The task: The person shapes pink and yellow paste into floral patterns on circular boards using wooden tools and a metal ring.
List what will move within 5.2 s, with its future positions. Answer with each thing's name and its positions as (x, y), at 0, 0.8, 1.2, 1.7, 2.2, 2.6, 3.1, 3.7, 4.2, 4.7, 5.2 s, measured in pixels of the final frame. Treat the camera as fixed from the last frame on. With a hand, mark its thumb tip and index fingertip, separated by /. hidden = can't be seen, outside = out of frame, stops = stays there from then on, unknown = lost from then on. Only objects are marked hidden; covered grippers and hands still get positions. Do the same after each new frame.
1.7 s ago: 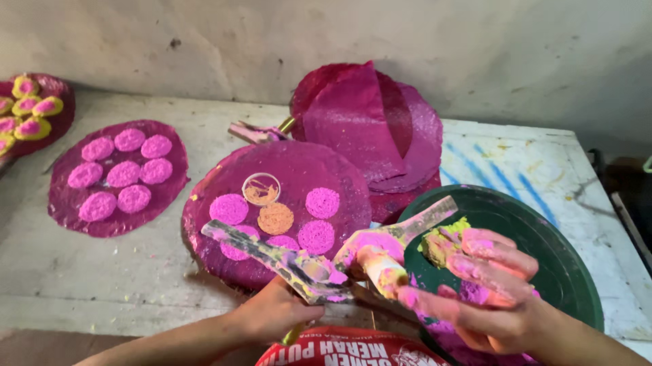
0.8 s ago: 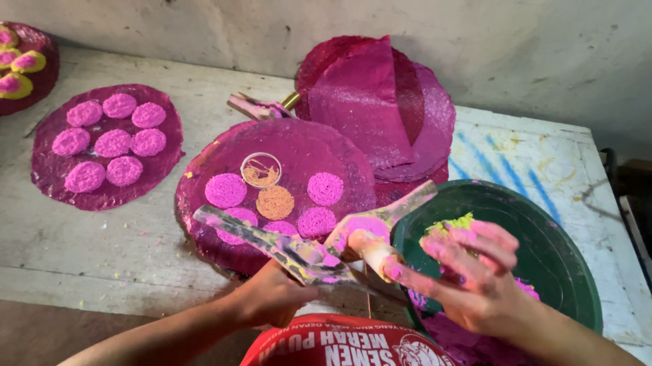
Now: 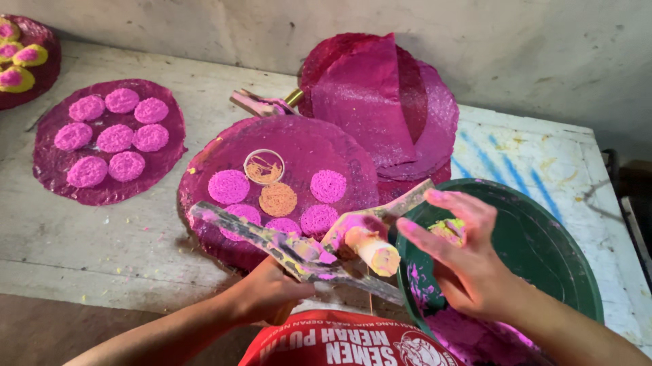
wooden lever dough press with brass barrel: (322, 254) (271, 191) (312, 223) (271, 235) (117, 218) (139, 215) (172, 217) (165, 227) (160, 231) (160, 229) (160, 226)
thin bamboo skewer: hidden hidden hidden hidden hidden hidden (344, 296) (130, 271) (114, 275) (115, 267) (114, 267)
left hand: (312, 291)/(321, 278) (286, 233)/(293, 227) (282, 227)/(281, 193) (266, 235)/(253, 213) (176, 238)/(161, 214) (176, 227)/(166, 199) (166, 218)/(157, 200) (161, 228)/(155, 196) (158, 232)/(147, 216) (158, 226)/(150, 194) (158, 223)/(152, 200)
right hand: (441, 260)/(402, 237) (420, 208)/(399, 186) (482, 187)/(483, 170) (468, 209)/(463, 195) (344, 264)/(337, 242) (371, 244)/(375, 246) (394, 282)/(391, 267) (130, 298)/(132, 283) (114, 278)/(112, 272) (118, 276)/(111, 268) (120, 274)/(111, 268)

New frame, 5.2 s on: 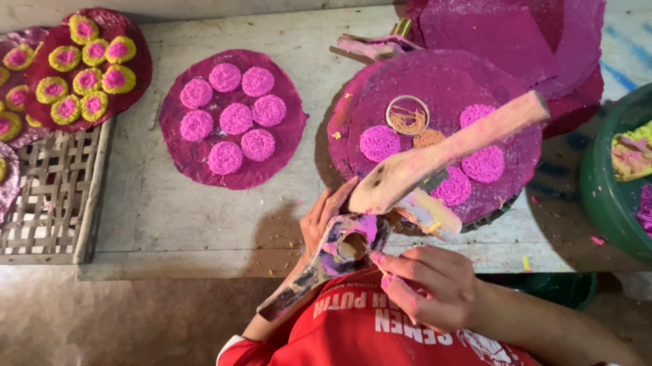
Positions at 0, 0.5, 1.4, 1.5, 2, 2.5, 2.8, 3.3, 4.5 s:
wooden lever dough press with brass barrel: (369, 217) (369, 216) (367, 213) (367, 213) (367, 213) (365, 211) (333, 187) (352, 185) (367, 204)
thin bamboo skewer: (387, 277) (385, 274) (381, 274) (381, 274) (376, 274) (379, 272) (425, 261) (488, 221) (384, 260)
left hand: (360, 213)/(353, 192) (360, 212)/(350, 183) (362, 210)/(350, 184) (361, 210)/(349, 183) (362, 213)/(349, 182) (356, 207)/(347, 182) (338, 203)/(336, 185) (363, 226)/(365, 201) (358, 205)/(345, 172)
right hand: (389, 281)/(394, 281) (392, 285)/(394, 281) (387, 284)/(386, 282) (386, 284)/(385, 283) (375, 289)/(381, 286) (381, 284)/(389, 285) (471, 290)/(494, 284) (514, 228)/(529, 224) (398, 277)/(396, 273)

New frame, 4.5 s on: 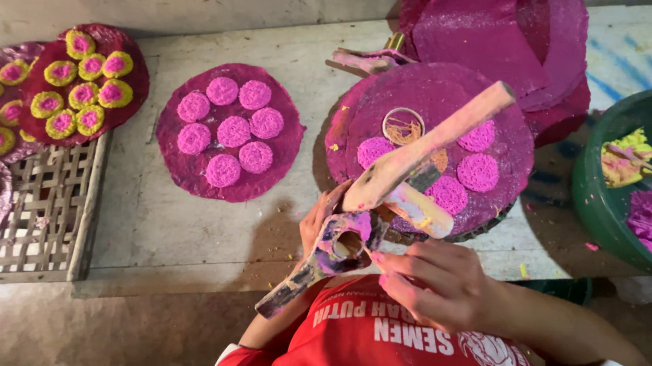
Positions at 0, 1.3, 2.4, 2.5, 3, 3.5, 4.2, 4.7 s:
left hand: (355, 214)/(343, 182) (355, 214)/(342, 178) (349, 210)/(342, 179) (345, 205)/(342, 179) (356, 216)/(345, 184) (350, 212)/(341, 183) stops
right hand: (397, 284)/(395, 280) (383, 273)/(387, 274) (384, 273)/(385, 275) (384, 271)/(388, 270) (382, 279)/(388, 280) (383, 278)/(385, 276) (385, 282)/(389, 281) (386, 283)/(389, 278)

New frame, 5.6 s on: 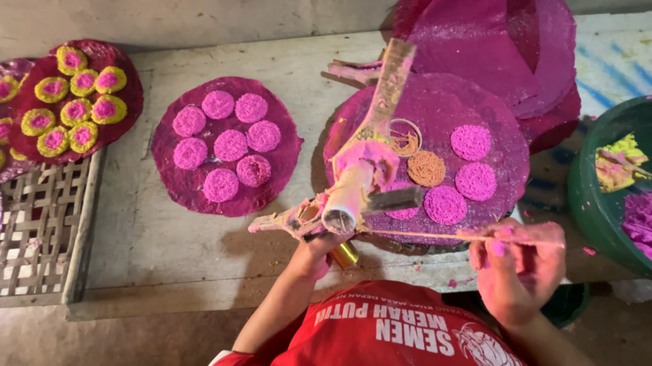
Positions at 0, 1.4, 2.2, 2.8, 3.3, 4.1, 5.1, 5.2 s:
wooden lever dough press with brass barrel: (341, 198) (362, 201) (371, 199) (333, 199) (293, 272) (269, 240) (372, 204) (424, 189)
thin bamboo skewer: (461, 237) (479, 239) (569, 255) (498, 253) (457, 252) (457, 252) hidden hidden
orange paste strands: (404, 142) (404, 142) (404, 142) (404, 142) (404, 142) (392, 136) outside hidden
left hand: (344, 234)/(340, 202) (370, 235)/(366, 206) (381, 242)/(377, 221) (363, 228)/(350, 208) (327, 277)/(311, 269) (300, 251)/(278, 242) (392, 230)/(388, 211) (429, 225)/(453, 214)
right hand: (496, 248)/(512, 244) (530, 249)/(540, 250) (608, 271)/(627, 270) (520, 263)/(517, 227) (402, 136)/(391, 125) (386, 132)/(390, 129) outside outside

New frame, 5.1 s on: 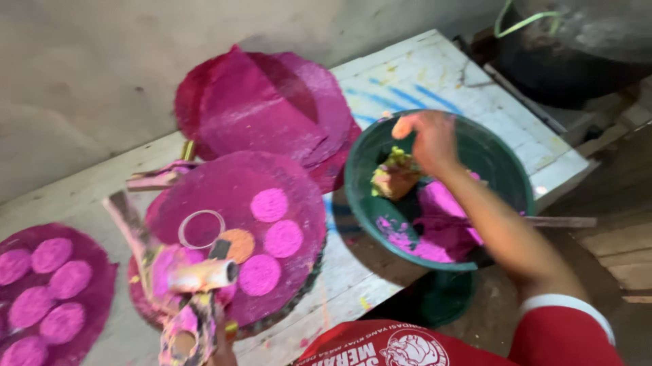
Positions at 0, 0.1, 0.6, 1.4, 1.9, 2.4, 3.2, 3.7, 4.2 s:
wooden lever dough press with brass barrel: (183, 300) (224, 265) (340, 198) (357, 173) (363, 169) (360, 163) (386, 169) (376, 165) (355, 170)
wooden spatula with yellow paste: hidden hidden (444, 155) (419, 199) (421, 184) (420, 199) (442, 164) (441, 158) (459, 144)
left hand: (219, 314)/(202, 299) (248, 295)/(259, 277) (362, 217)/(349, 208) (375, 191)/(365, 181) (381, 189)/(371, 175) (377, 184)/(364, 169) (412, 183)/(400, 153) (396, 171)/(377, 147) (358, 176)/(353, 157)
right hand: (418, 130)/(412, 119) (407, 145)/(405, 133) (444, 160)/(438, 158) (437, 204)/(425, 191) (421, 182)/(421, 173) (436, 202)/(429, 198) (444, 173)/(437, 165) (439, 172)/(425, 160) (481, 150)/(443, 138)

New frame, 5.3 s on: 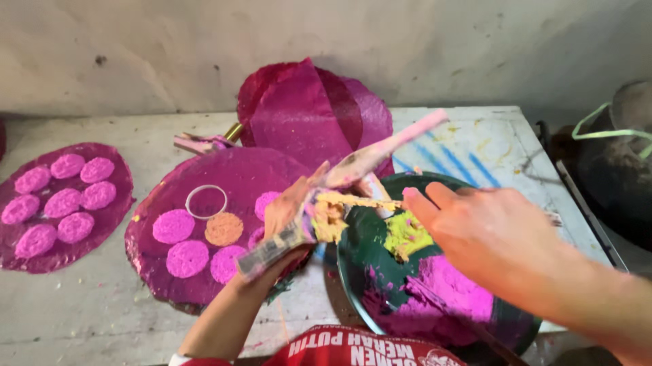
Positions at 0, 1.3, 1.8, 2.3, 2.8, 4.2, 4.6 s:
wooden lever dough press with brass barrel: (326, 198) (324, 158) (257, 163) (349, 249) (92, 322) (247, 233) (177, 231)
wooden spatula with yellow paste: (423, 207) (375, 213) (442, 231) (418, 223) (394, 215) stops
round purple board with pink and orange discs: (221, 226) (221, 226) (221, 226) (221, 226) (221, 226) (212, 216) (80, 201)
left hand: (327, 212)/(322, 168) (341, 167)/(297, 132) (280, 191)/(268, 177) (339, 292)/(353, 295) (109, 341)/(124, 314) (144, 250)/(153, 234) outside/(73, 174)
right hand: (456, 235)/(427, 202) (383, 225)/(376, 201) (441, 235)/(441, 235) (370, 226)/(373, 155) (107, 345)/(62, 323) (223, 286)/(237, 262) (193, 245)/(189, 264)

